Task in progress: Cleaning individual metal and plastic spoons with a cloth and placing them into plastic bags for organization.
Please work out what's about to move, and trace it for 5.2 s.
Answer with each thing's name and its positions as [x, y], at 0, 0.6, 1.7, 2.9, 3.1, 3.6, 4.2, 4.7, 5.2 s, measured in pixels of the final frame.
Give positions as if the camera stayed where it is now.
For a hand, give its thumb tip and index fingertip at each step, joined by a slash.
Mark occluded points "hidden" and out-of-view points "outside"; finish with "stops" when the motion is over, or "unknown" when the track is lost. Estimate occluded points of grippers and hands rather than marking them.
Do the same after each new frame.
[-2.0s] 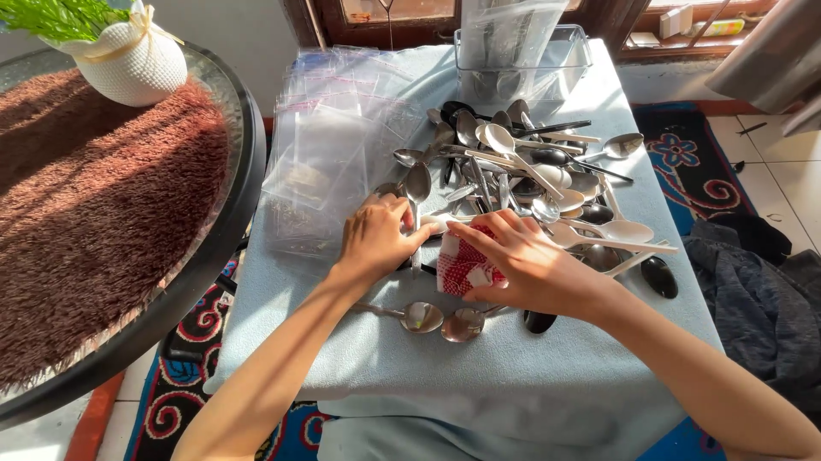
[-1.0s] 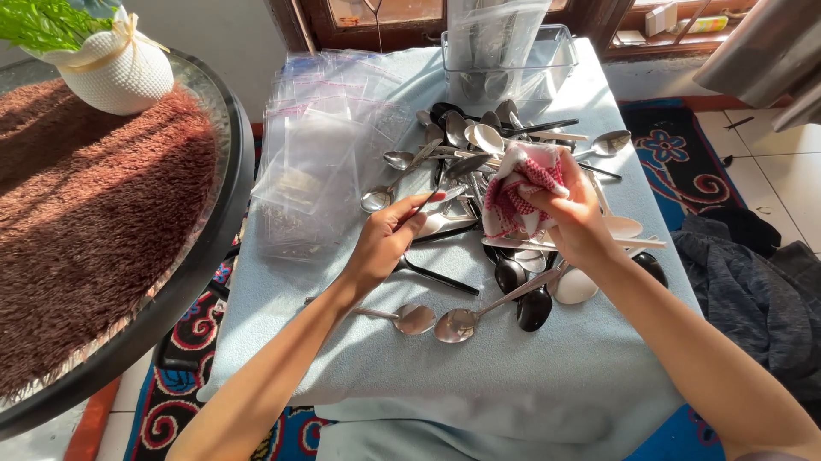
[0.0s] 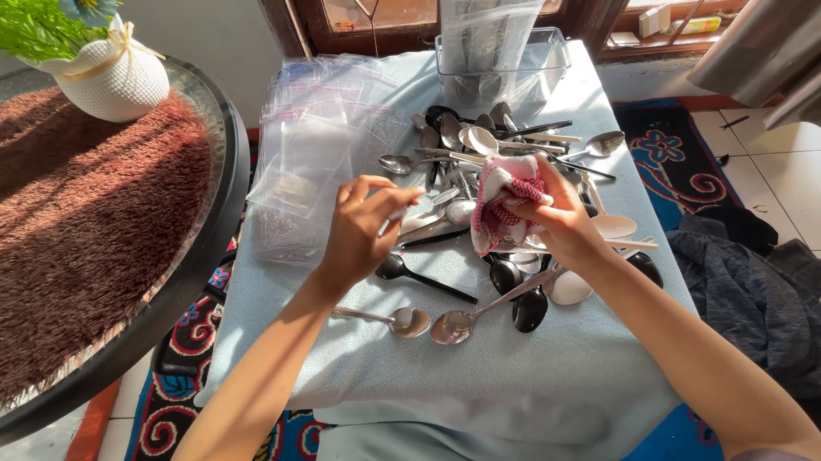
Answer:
red and white checked cloth: [505, 201] [501, 206] [479, 234] [448, 223] [482, 191] [481, 188] [459, 216] stops
shiny metal spoon: hidden [391, 214] [387, 191] [418, 189] [421, 200] [442, 213] [438, 220] stops
left hand: [401, 214]/[419, 197] [418, 212]/[440, 206] [381, 186]/[405, 194] [444, 237]/[434, 205] [422, 229]/[432, 204] [434, 240]/[449, 207] [433, 245]/[450, 218] stops
right hand: [514, 209]/[514, 171] [503, 211]/[512, 182] [497, 233]/[476, 210] [458, 253]/[463, 227] [481, 215]/[487, 185] [495, 203]/[479, 180] [470, 237]/[458, 213] [463, 244]/[449, 217] [458, 240]/[444, 214]

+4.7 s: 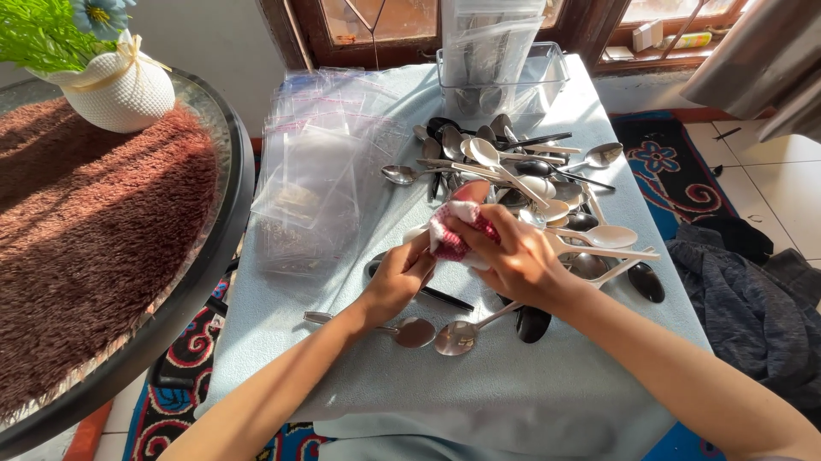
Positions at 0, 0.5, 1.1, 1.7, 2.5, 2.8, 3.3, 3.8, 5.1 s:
red and white checked cloth: [462, 232] [461, 230] [483, 201] [487, 200] [465, 218] [470, 212] [474, 213] [474, 214] [466, 231]
left hand: [433, 253]/[451, 230] [436, 254]/[453, 230] [437, 250]/[453, 217] [437, 251]/[455, 219] [441, 257]/[461, 239] [445, 261]/[466, 239] [440, 253]/[458, 225] [437, 250]/[451, 220] [411, 225]/[446, 219]
right hand: [467, 253]/[454, 226] [463, 249]/[449, 223] [489, 222]/[480, 192] [493, 217]/[485, 187] [470, 239]/[463, 211] [479, 233]/[473, 205] [477, 235]/[471, 207] [479, 233]/[471, 207] [466, 251]/[460, 226]

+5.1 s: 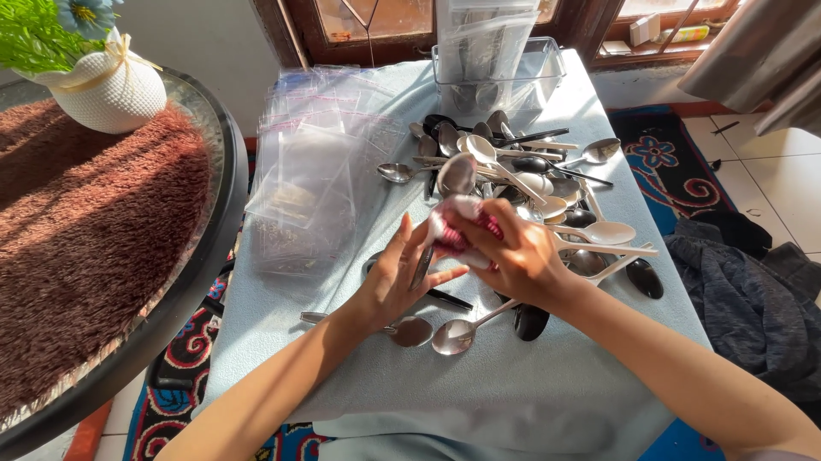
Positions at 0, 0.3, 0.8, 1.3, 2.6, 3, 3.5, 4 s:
red and white checked cloth: [462, 229] [430, 269] [433, 273] [435, 273] [435, 282] [429, 289] [430, 292] [436, 276]
left hand: [407, 224]/[443, 217] [395, 210]/[442, 192] [399, 224]/[446, 208] [398, 220]/[445, 203] [394, 217]/[436, 201] [393, 217]/[436, 199] [396, 218]/[440, 200] [400, 220]/[444, 203]
right hand: [463, 250]/[456, 225] [435, 291]/[423, 261] [438, 297]/[420, 269] [435, 298]/[421, 268] [442, 298]/[423, 281] [440, 307]/[421, 290] [442, 303]/[427, 294] [448, 290]/[428, 277]

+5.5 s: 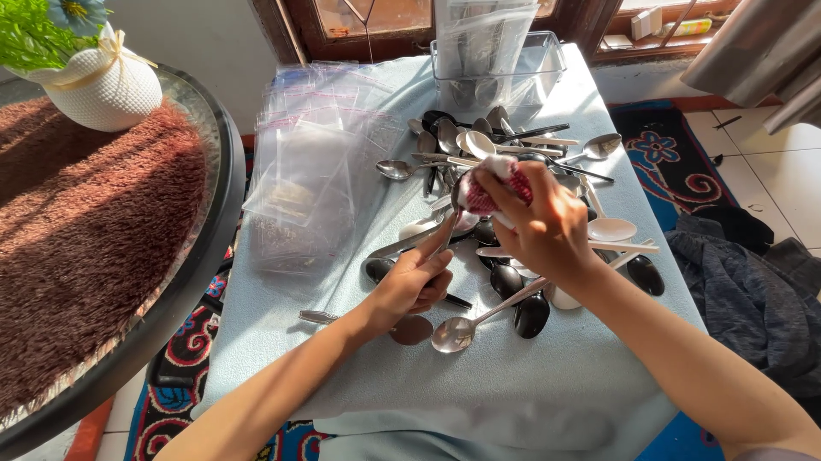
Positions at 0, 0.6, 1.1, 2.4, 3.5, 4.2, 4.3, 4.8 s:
red and white checked cloth: [494, 187] [483, 202] [459, 226] [515, 180] [492, 199] [460, 233] [461, 232] [467, 224]
shiny metal spoon: [454, 220] [453, 233] [460, 255] [449, 231] [451, 223] [443, 224] [443, 224] [442, 216]
left hand: [448, 253]/[465, 215] [449, 259]/[469, 228] [452, 271]/[476, 255] [438, 239]/[444, 246] [435, 240]/[448, 220] [431, 235]/[449, 216] [431, 233]/[450, 213] [425, 231]/[441, 214]
right hand: [498, 203]/[482, 178] [487, 223]/[468, 192] [463, 242]/[443, 216] [526, 205]/[500, 166] [506, 222]/[490, 193] [469, 245]/[444, 223] [471, 244]/[446, 222] [482, 242]/[457, 220]

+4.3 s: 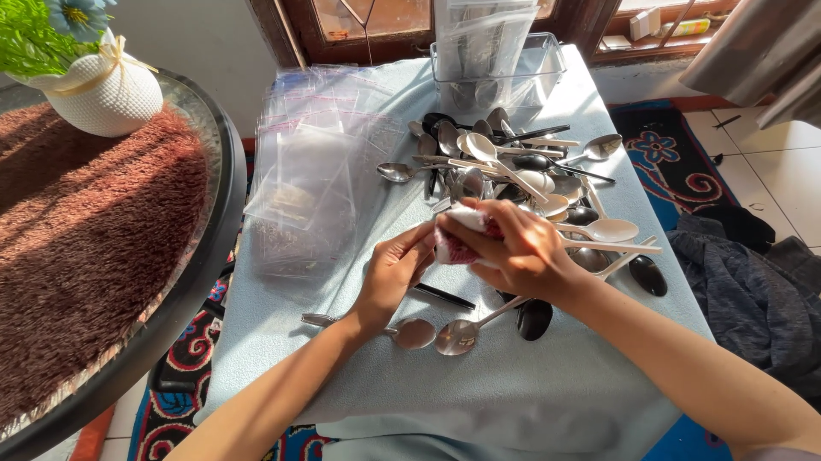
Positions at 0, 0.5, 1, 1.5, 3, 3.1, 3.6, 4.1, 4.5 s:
red and white checked cloth: [462, 234] [468, 226] [484, 208] [503, 187] [454, 229] [464, 224] [446, 242] [439, 246] [433, 256]
shiny metal spoon: [444, 227] [442, 219] [446, 228] [453, 229] [446, 217] [448, 216] [448, 207] [436, 206] [435, 204]
left hand: [432, 236]/[451, 216] [426, 234]/[442, 217] [434, 239]/[450, 221] [439, 243]/[453, 226] [415, 226]/[439, 256] [414, 223]/[454, 225] [407, 211]/[453, 207] [404, 219]/[448, 191] [394, 216]/[442, 193]
right hand: [472, 246]/[447, 225] [483, 244]/[458, 222] [496, 234]/[472, 199] [514, 216]/[505, 201] [463, 246]/[446, 217] [469, 240]/[453, 213] [453, 261]/[439, 235] [449, 261]/[432, 239] [443, 275]/[429, 252]

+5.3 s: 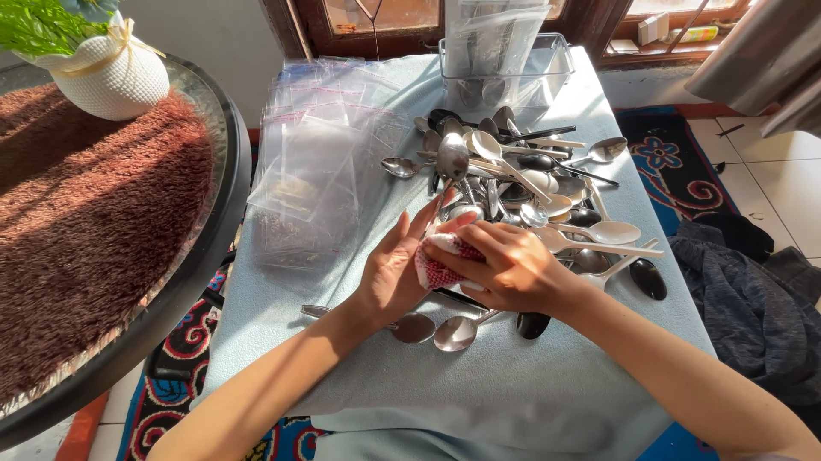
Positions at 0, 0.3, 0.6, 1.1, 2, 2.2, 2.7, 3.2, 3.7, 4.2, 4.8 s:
red and white checked cloth: [443, 260] [440, 274] [436, 289] [436, 282] [436, 290] [453, 249] [442, 258] [430, 275] [458, 238] [508, 177] [495, 189]
shiny metal spoon: [441, 201] [440, 204] [439, 204] [440, 206] [447, 213] [456, 211] [452, 207] [442, 208] [456, 207] [469, 212] [475, 233]
left hand: [402, 214]/[447, 191] [399, 211]/[444, 192] [396, 213]/[443, 192] [401, 214]/[447, 195] [404, 214]/[448, 194] [406, 214]/[453, 197] [405, 213]/[453, 200] [405, 214]/[451, 196] [439, 229]/[454, 196] [445, 247]/[465, 214] [447, 259]/[473, 238]
right hand: [449, 281]/[432, 253] [448, 294]/[423, 270] [443, 304]/[414, 284] [443, 301]/[418, 279] [444, 303]/[418, 283] [461, 269]/[441, 244] [451, 275]/[434, 252] [436, 297]/[419, 267] [461, 262]/[453, 241] [509, 201]/[508, 192] [506, 215]/[483, 180]

